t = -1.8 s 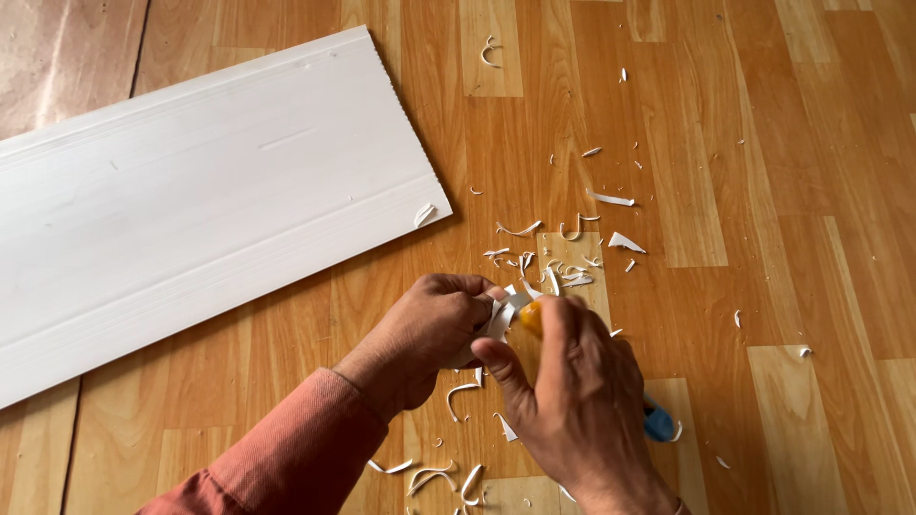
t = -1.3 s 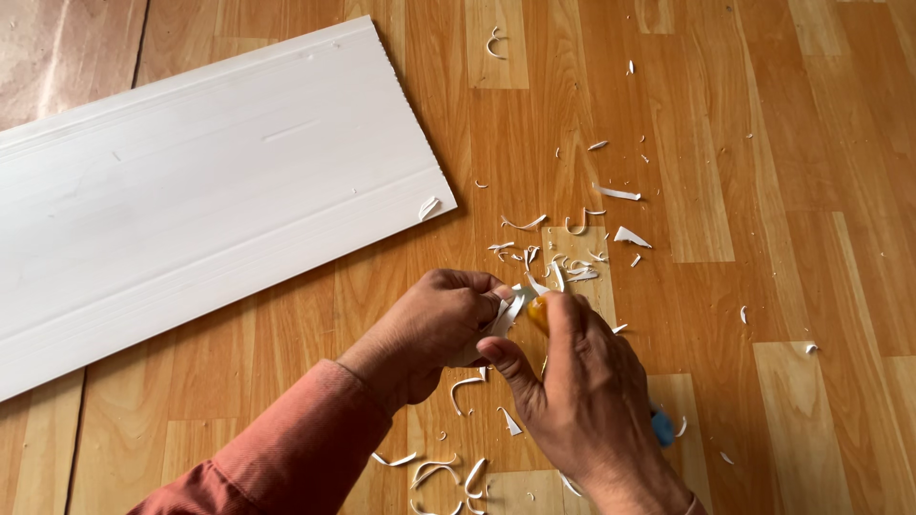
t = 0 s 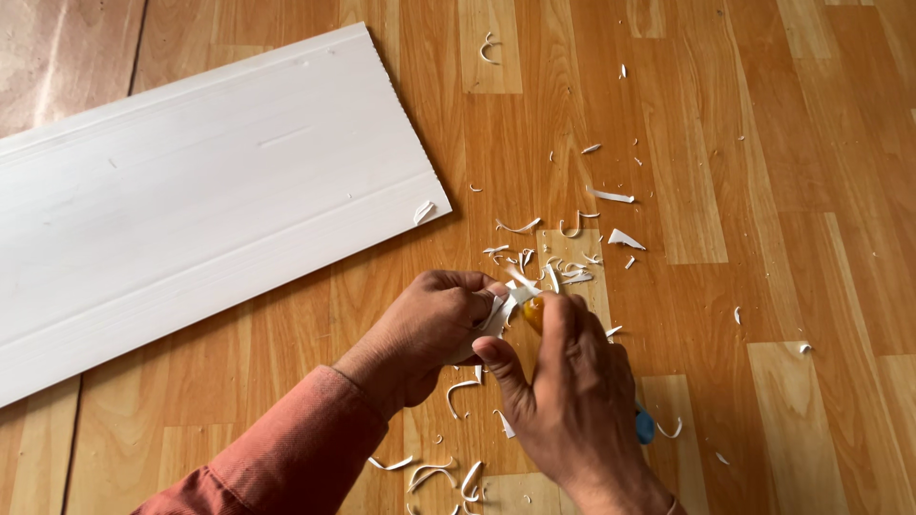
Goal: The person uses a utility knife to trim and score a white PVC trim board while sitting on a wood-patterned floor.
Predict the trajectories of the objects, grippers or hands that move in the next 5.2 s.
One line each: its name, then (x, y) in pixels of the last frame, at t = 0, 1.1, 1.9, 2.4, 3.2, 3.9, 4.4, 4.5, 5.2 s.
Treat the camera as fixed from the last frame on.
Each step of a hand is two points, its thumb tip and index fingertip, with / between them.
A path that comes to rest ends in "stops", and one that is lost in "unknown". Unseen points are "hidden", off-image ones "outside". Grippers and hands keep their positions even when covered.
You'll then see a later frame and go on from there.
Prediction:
yellow and blue utility knife: (534, 312) (558, 359) (558, 304) (571, 358) (573, 329) (567, 306) (570, 302) (575, 303) (564, 306)
small white PVC piece: (495, 319) (503, 323) (522, 326) (527, 338) (529, 346) (530, 332) (530, 335) (536, 324) (541, 321)
left hand: (497, 282)/(511, 310) (510, 281)/(515, 310) (522, 296)/(529, 302) (541, 303)/(537, 325) (549, 309)/(554, 338) (546, 299)/(528, 343) (550, 296)/(540, 335) (541, 289)/(538, 327) (539, 299)/(527, 331)
right hand: (487, 343)/(535, 322) (520, 342)/(544, 351) (564, 303)/(540, 269) (569, 313)/(542, 257) (545, 351)/(537, 271) (566, 311)/(533, 265) (569, 313)/(551, 274) (569, 315)/(555, 280) (540, 334)/(552, 255)

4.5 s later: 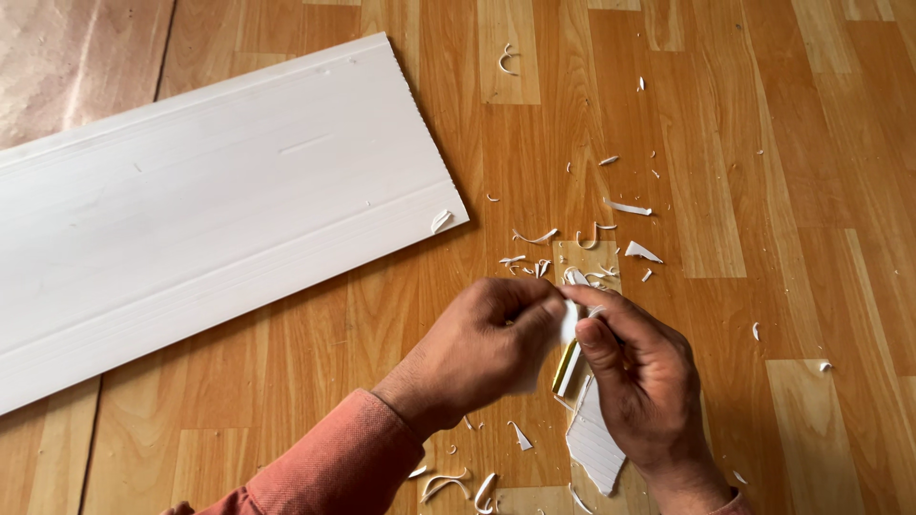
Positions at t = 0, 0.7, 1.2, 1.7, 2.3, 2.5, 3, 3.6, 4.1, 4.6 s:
yellow and blue utility knife: (590, 316) (579, 320) (580, 323) (589, 337) (576, 319) (577, 319) (577, 330) (584, 330) stops
small white PVC piece: (551, 338) (556, 334) (552, 337) (555, 334) (556, 330) (559, 330) (554, 336) (558, 334) (557, 335) (544, 367)
left hand: (557, 303)/(553, 340) (554, 312)/(542, 344) (551, 313)/(536, 350) (553, 304)/(545, 338) (553, 308)/(543, 336) (556, 309)/(550, 334) (551, 311)/(544, 341) (557, 317)/(550, 352) (556, 314)/(552, 340) (562, 316)/(553, 324)
right hand: (585, 328)/(569, 291) (556, 348)/(566, 267) (547, 345)/(559, 263) (542, 342)/(558, 287) (550, 346)/(564, 268) (555, 343)/(563, 272) (541, 343)/(553, 281) (547, 351)/(556, 286) (536, 346)/(562, 301) (549, 366)/(566, 293)

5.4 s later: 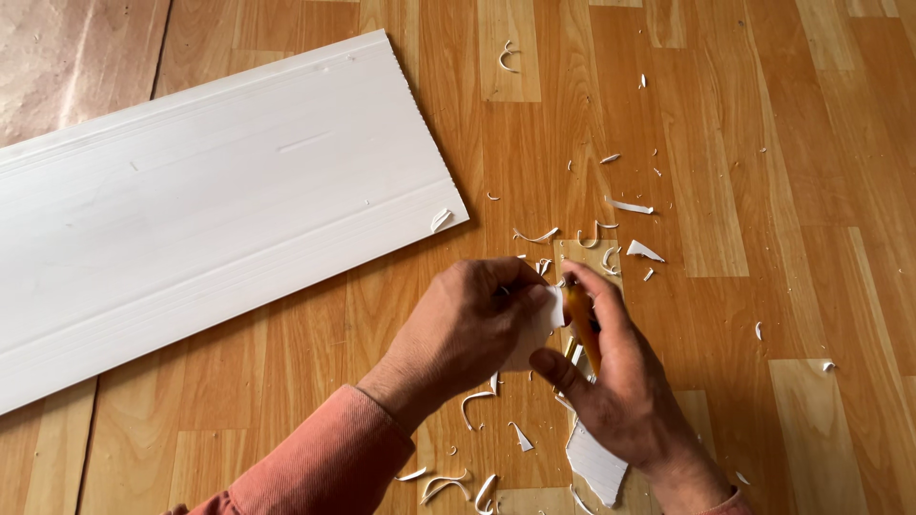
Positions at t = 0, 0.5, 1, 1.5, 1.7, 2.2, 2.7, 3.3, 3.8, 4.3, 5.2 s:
yellow and blue utility knife: (584, 326) (583, 324) (586, 326) (584, 320) (576, 325) (577, 326) (572, 316) (573, 322) (598, 298) (590, 335) (587, 324)
small white PVC piece: (534, 332) (545, 338) (554, 321) (548, 322) (555, 316) (552, 318) (553, 320) (545, 327) stops
left hand: (541, 292)/(539, 297) (551, 295)/(552, 316) (555, 298)/(560, 322) (544, 280)/(542, 297) (549, 288)/(540, 309) (544, 294)/(538, 311) (542, 300)/(534, 315) (536, 305)/(535, 313) (537, 300)/(534, 306) (553, 294)/(545, 297) (554, 277)/(560, 302)
right hand: (538, 353)/(571, 265) (550, 338)/(553, 271) (548, 333)/(550, 272) (559, 330)/(571, 267) (551, 337)/(568, 259) (549, 333)/(551, 267) (549, 332)/(556, 261) (537, 344)/(548, 275) (576, 324)/(586, 248) (583, 314)/(573, 278) (571, 322)/(562, 267)

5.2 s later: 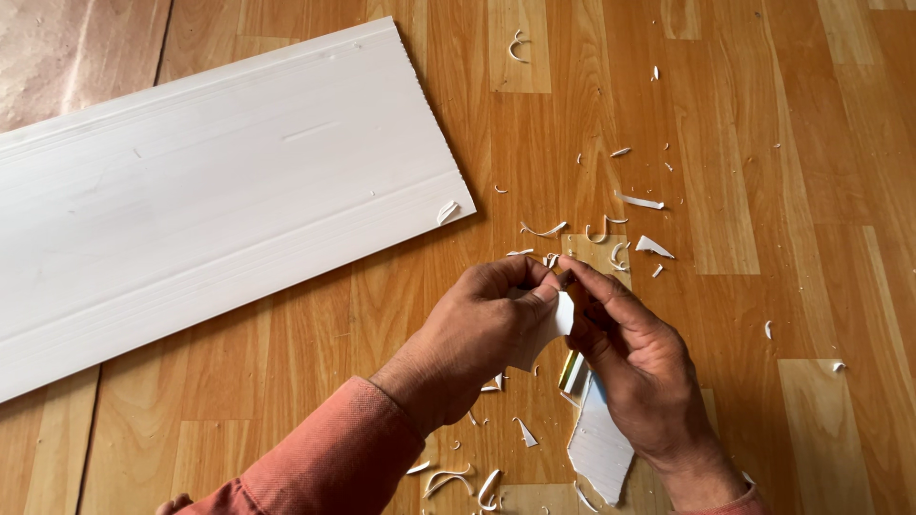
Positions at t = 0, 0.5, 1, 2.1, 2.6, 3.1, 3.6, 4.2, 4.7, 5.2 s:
yellow and blue utility knife: (591, 326) (604, 332) (604, 333) (581, 328) (577, 325) (577, 315) (578, 317) (584, 329) (616, 291) (612, 391)
small white PVC piece: (545, 326) (549, 330) (556, 324) (547, 323) (545, 328) (539, 328) (540, 324) (546, 319) (519, 287) (550, 299)
left hand: (557, 277)/(563, 303) (557, 288)/(559, 319) (561, 286)/(563, 314) (553, 277)/(556, 304) (551, 286)/(548, 315) (550, 290)/(543, 320) (546, 296)/(548, 321) (549, 281)/(552, 307) (532, 287)/(527, 273) (538, 290)/(530, 280)
right hand: (574, 323)/(565, 266) (555, 348)/(563, 269) (555, 343)/(562, 272) (539, 346)/(569, 251) (530, 351)/(555, 255) (524, 354)/(553, 260) (526, 355)/(546, 270) (534, 349)/(552, 274) (586, 301)/(609, 245) (596, 301)/(592, 289)

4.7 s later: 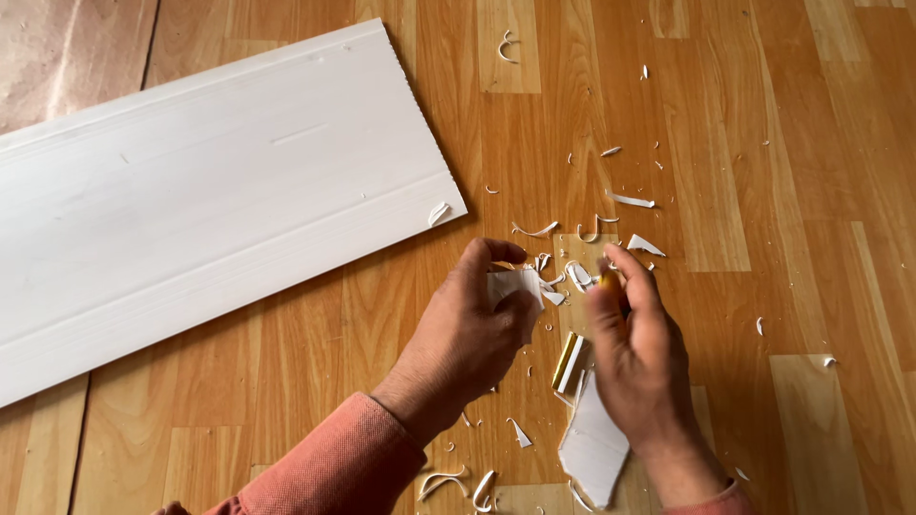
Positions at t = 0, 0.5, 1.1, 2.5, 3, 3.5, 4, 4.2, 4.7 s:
yellow and blue utility knife: (613, 293) (610, 392) (584, 399) (627, 382) (619, 338) (752, 370) (766, 490) (746, 462) (758, 456)
small white PVC piece: (517, 290) (547, 302) (541, 311) (551, 320) (547, 328) (528, 392) (500, 387) stops
larger angular white PVC offcut: (594, 443) (594, 443) (594, 443) (594, 443) (594, 443) (594, 443) (594, 443) outside outside
left hand: (530, 290)/(525, 276) (535, 293)/(527, 284) (546, 305)/(542, 306) (549, 309)/(552, 311) (544, 305)/(545, 307) (541, 377)/(569, 367) (623, 481)/(589, 402) (599, 453)/(593, 392) (632, 489)/(658, 432)
right hand: (583, 304)/(605, 248) (593, 303)/(588, 291) (581, 315)/(573, 291) (639, 292)/(617, 301) (630, 282)/(610, 288) (748, 271)/(716, 277) (800, 393)/(751, 391) (757, 363)/(725, 369) (788, 361)/(750, 372)

